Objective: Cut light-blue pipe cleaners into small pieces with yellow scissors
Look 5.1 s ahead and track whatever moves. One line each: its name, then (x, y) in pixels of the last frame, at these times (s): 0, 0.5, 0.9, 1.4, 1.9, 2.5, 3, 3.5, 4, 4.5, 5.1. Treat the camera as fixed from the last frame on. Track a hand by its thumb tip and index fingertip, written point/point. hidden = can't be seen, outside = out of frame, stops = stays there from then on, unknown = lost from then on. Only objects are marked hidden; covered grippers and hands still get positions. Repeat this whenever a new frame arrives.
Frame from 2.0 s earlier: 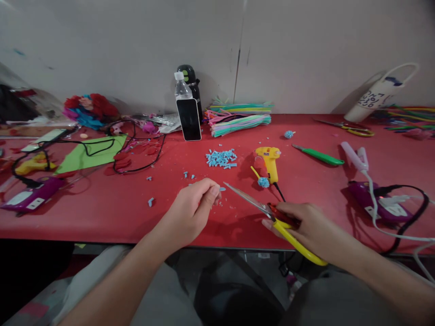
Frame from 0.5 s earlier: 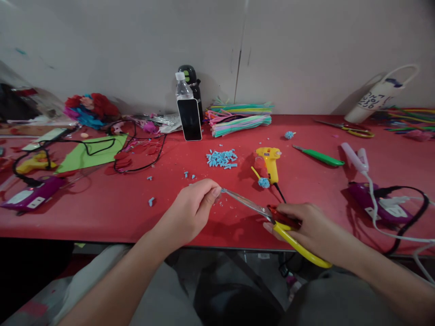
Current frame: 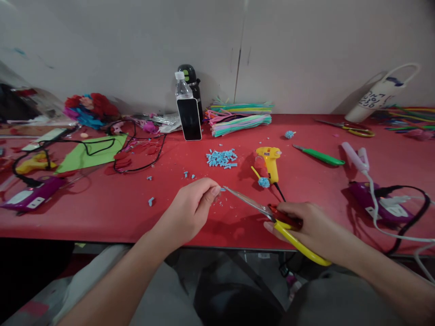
short light-blue pipe cleaner piece: (222, 190) (223, 191) (163, 189) (153, 195) stops
short light-blue pipe cleaner piece: hidden hidden hidden hidden hidden hidden (209, 173) (212, 177) (222, 184) stops
left hand: (217, 189)/(213, 202) (218, 191)/(215, 203) (164, 191)/(159, 200) (161, 181)/(148, 191) (219, 165)/(220, 166) (220, 163)/(221, 165) (211, 171)/(209, 169) (213, 169)/(205, 186) (221, 177)/(215, 194) stops
right hand: (269, 227)/(289, 230) (269, 226)/(289, 230) (269, 224)/(293, 227) (268, 223)/(290, 226) (277, 224)/(284, 224) (278, 224)/(283, 224) (277, 223)/(284, 224) (269, 221)/(292, 222) stops

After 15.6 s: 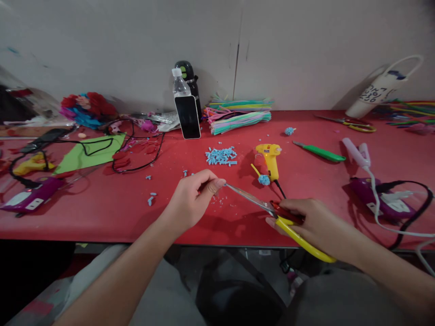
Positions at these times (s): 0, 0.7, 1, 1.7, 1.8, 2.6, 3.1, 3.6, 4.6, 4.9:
short light-blue pipe cleaner piece: (225, 184) (226, 185) (225, 186) (167, 196) (156, 199) stops
short light-blue pipe cleaner piece: hidden hidden hidden hidden hidden hidden hidden (214, 173) (217, 189) (219, 189)
left hand: (223, 182)/(215, 194) (223, 183)/(216, 194) (223, 184)/(216, 194) (175, 192)/(160, 202) (162, 194)/(147, 204) (207, 171)/(208, 172) (226, 163)/(225, 164) (216, 174)/(215, 174) (212, 190)/(214, 193) (213, 191)/(214, 194)
right hand: (272, 222)/(292, 227) (271, 223)/(289, 227) (271, 223)/(291, 227) (269, 217)/(289, 224) (269, 219)/(290, 225) (279, 221)/(284, 222) (276, 221)/(280, 220) (278, 218)/(286, 217) (275, 223)/(293, 222) (272, 223)/(294, 223)

